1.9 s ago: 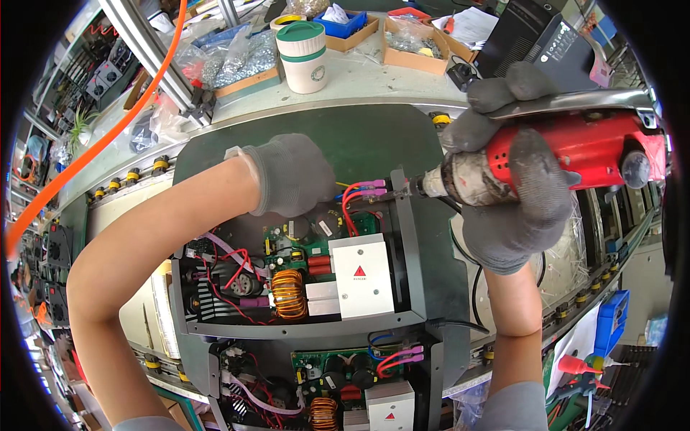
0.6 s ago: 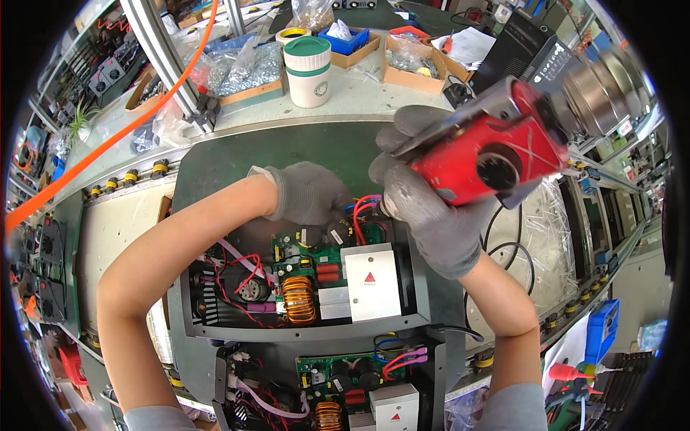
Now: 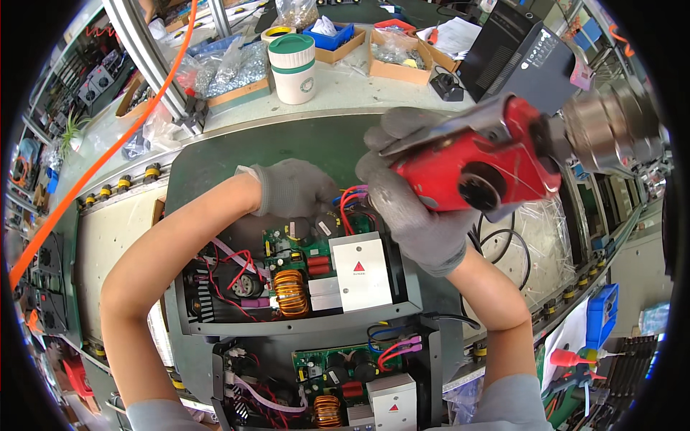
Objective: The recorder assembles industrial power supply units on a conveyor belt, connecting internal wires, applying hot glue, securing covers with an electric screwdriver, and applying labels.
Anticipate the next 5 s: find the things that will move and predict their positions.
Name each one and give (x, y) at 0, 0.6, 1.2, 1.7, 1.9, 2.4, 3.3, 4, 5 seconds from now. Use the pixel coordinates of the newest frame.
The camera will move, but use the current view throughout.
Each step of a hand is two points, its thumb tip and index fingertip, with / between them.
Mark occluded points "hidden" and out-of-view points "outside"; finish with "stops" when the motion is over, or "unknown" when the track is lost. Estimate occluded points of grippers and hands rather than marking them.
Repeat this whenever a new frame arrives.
red pneumatic screwdriver: (485, 156) (405, 101) (430, 91) (410, 93) (380, 94) (376, 99) (534, 87) (589, 369) (567, 417)
left hand: (316, 212)/(326, 206) (324, 211)/(336, 203) (325, 211)/(339, 198) (322, 211)/(332, 197) (317, 215)/(328, 193) (316, 211)/(327, 183) (308, 277)/(313, 236) (327, 303)/(343, 266) (363, 354)/(377, 341)
right hand: (359, 166)/(380, 125) (339, 147)/(355, 108) (351, 128)/(368, 109) (338, 134)/(357, 102) (329, 146)/(343, 107) (326, 151)/(347, 114) (440, 128)/(449, 69) (600, 376)/(626, 317) (583, 423)/(612, 371)

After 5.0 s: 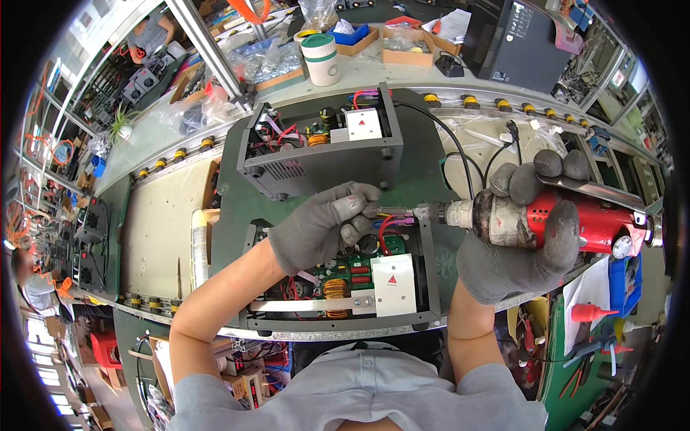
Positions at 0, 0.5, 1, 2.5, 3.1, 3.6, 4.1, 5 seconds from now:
red pneumatic screwdriver: (544, 221) (545, 220) (537, 217) (523, 214) (507, 195) (518, 205) (497, 196) (461, 160)
left hand: (358, 194)/(373, 197) (356, 194)/(366, 204) (358, 198)/(362, 218) (379, 211)/(368, 208) (387, 213)/(372, 209) (389, 213)/(376, 210) (392, 213)/(378, 208) (390, 221)/(382, 212)
right hand: (567, 219)/(568, 163) (573, 220)/(572, 166) (549, 212)/(553, 155) (521, 206)/(529, 159) (452, 190)/(472, 147) (475, 200)/(481, 163) (438, 195)/(458, 160) (401, 182)/(410, 147)

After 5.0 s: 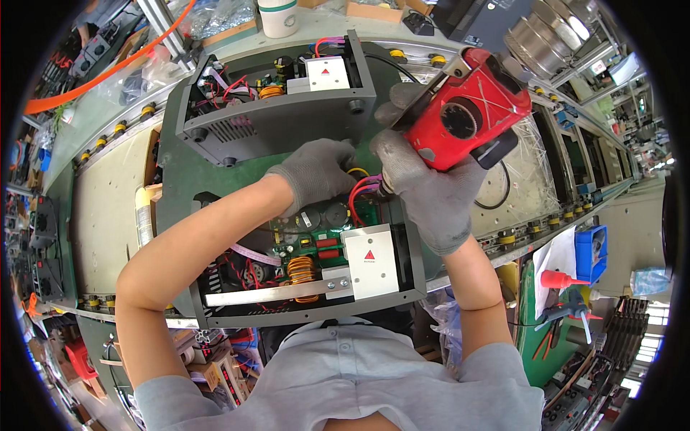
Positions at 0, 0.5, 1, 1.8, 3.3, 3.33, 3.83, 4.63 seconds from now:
red pneumatic screwdriver: (458, 119) (419, 120) (421, 123) (505, 32) (483, 238) (473, 234) (593, 217) (465, 177)
dark gray power supply unit: (307, 255) (307, 255) (307, 255) (307, 255) (281, 250) (271, 247) (314, 228) (349, 238)
left hand: (356, 184)/(345, 173) (356, 186)/(359, 180) (350, 187)/(362, 178) (204, 159)/(212, 127) (200, 292)/(196, 264) (190, 283)/(192, 263) (223, 271)/(221, 262) (172, 205)/(178, 198)
right hand: (380, 140)/(395, 98) (355, 159)/(364, 101) (354, 159)/(369, 108) (471, 54)/(467, 50) (453, 276)/(448, 235) (450, 269)/(443, 227) (591, 229)/(575, 150) (464, 184)/(431, 131)

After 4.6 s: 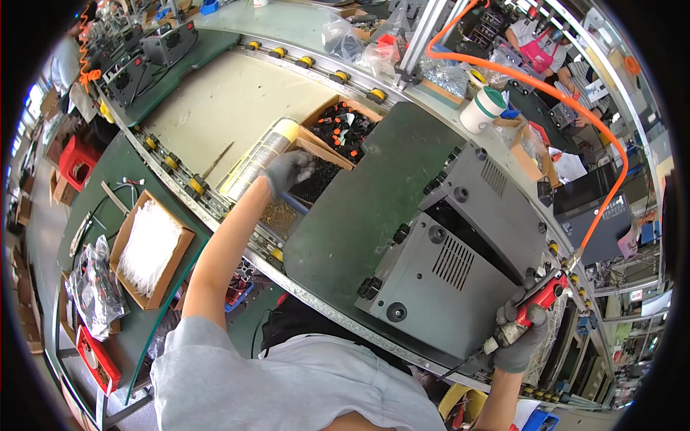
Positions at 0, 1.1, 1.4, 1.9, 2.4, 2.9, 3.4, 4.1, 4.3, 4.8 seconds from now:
red pneumatic screwdriver: (534, 307) (618, 263) (625, 236) (617, 236) (623, 249) (620, 260) (613, 251) (603, 285) (604, 278) (612, 245)
left hand: (310, 160)/(315, 160) (363, 146)/(373, 147) (476, 167)/(479, 172) (507, 186)/(500, 204) (516, 182)/(516, 196) (507, 197)/(510, 203) (502, 198)/(507, 201) (518, 191)/(512, 191) stops
right hand: (536, 309)/(531, 274) (633, 263)/(634, 227) (636, 238)/(644, 204) (621, 234)/(632, 205) (626, 244)/(636, 219) (614, 240)/(617, 230) (604, 232)/(608, 223) (607, 271)/(613, 264) (606, 264)/(614, 257) (601, 227)/(602, 221)

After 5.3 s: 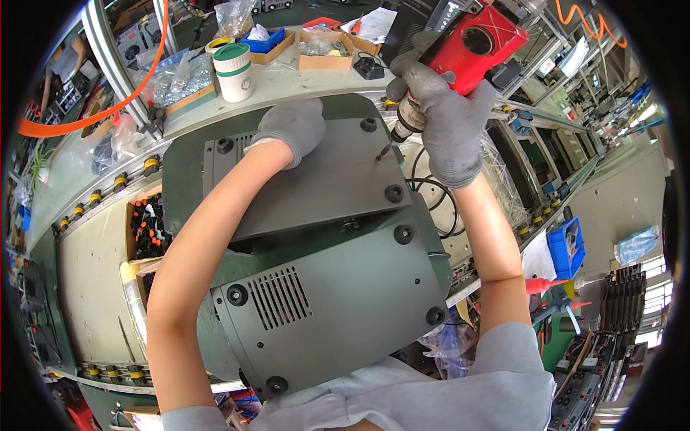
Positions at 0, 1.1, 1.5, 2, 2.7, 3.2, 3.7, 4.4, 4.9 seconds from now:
red pneumatic screwdriver: (458, 65) (478, 22) outside (118, 61) (202, 31) (241, 35) (202, 38) (166, 33) hidden
left hand: (312, 115)/(308, 117) (227, 134)/(247, 126) (179, 213)/(204, 206) (151, 237)/(184, 252) (165, 202)/(193, 210) (183, 251)/(185, 229) (170, 249)/(181, 240) (164, 280)/(185, 277) (176, 350)/(215, 354)
right hand: (406, 67)/(415, 59) (458, 1)/outside unknown

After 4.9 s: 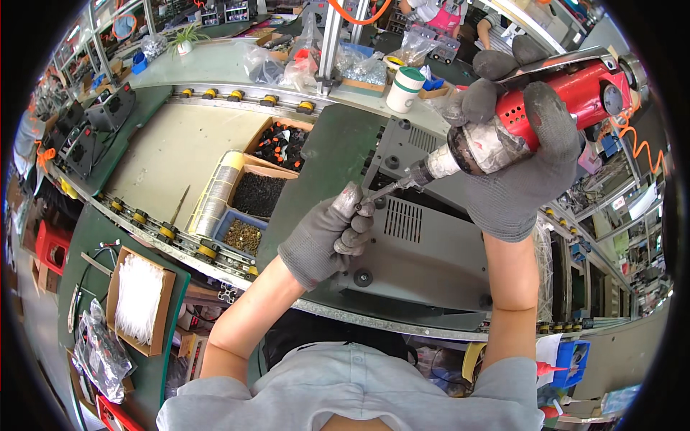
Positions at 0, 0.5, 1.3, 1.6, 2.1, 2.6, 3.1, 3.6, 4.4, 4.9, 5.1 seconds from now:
red pneumatic screwdriver: (534, 116) (553, 164) (555, 134) (544, 17) (522, 9) (506, 4) (493, 0) (493, 0) (493, 0) hidden hidden
yellow backing sheet of silver labels: (218, 194) (218, 194) (218, 194) (218, 194) (218, 194) (218, 194) (222, 190) (277, 168) (433, 244) (438, 258) (436, 258)
silver label: hidden hidden hidden hidden hidden hidden hidden hidden (453, 216) (467, 237) (469, 242)
left hand: (346, 183)/(362, 210) (353, 194)/(368, 217) (379, 202)/(390, 226) (279, 177)/(291, 184) (210, 186)/(234, 191) (271, 180)/(263, 171) (221, 197)/(209, 190) (259, 182)/(273, 146) (443, 241)/(454, 221) (443, 247)/(459, 240) (440, 250)/(455, 244)
right hand: (477, 123)/(525, 89) (512, 160)/(530, 102) (595, 109)/(551, 48) (525, 6)/(521, 2) unknown

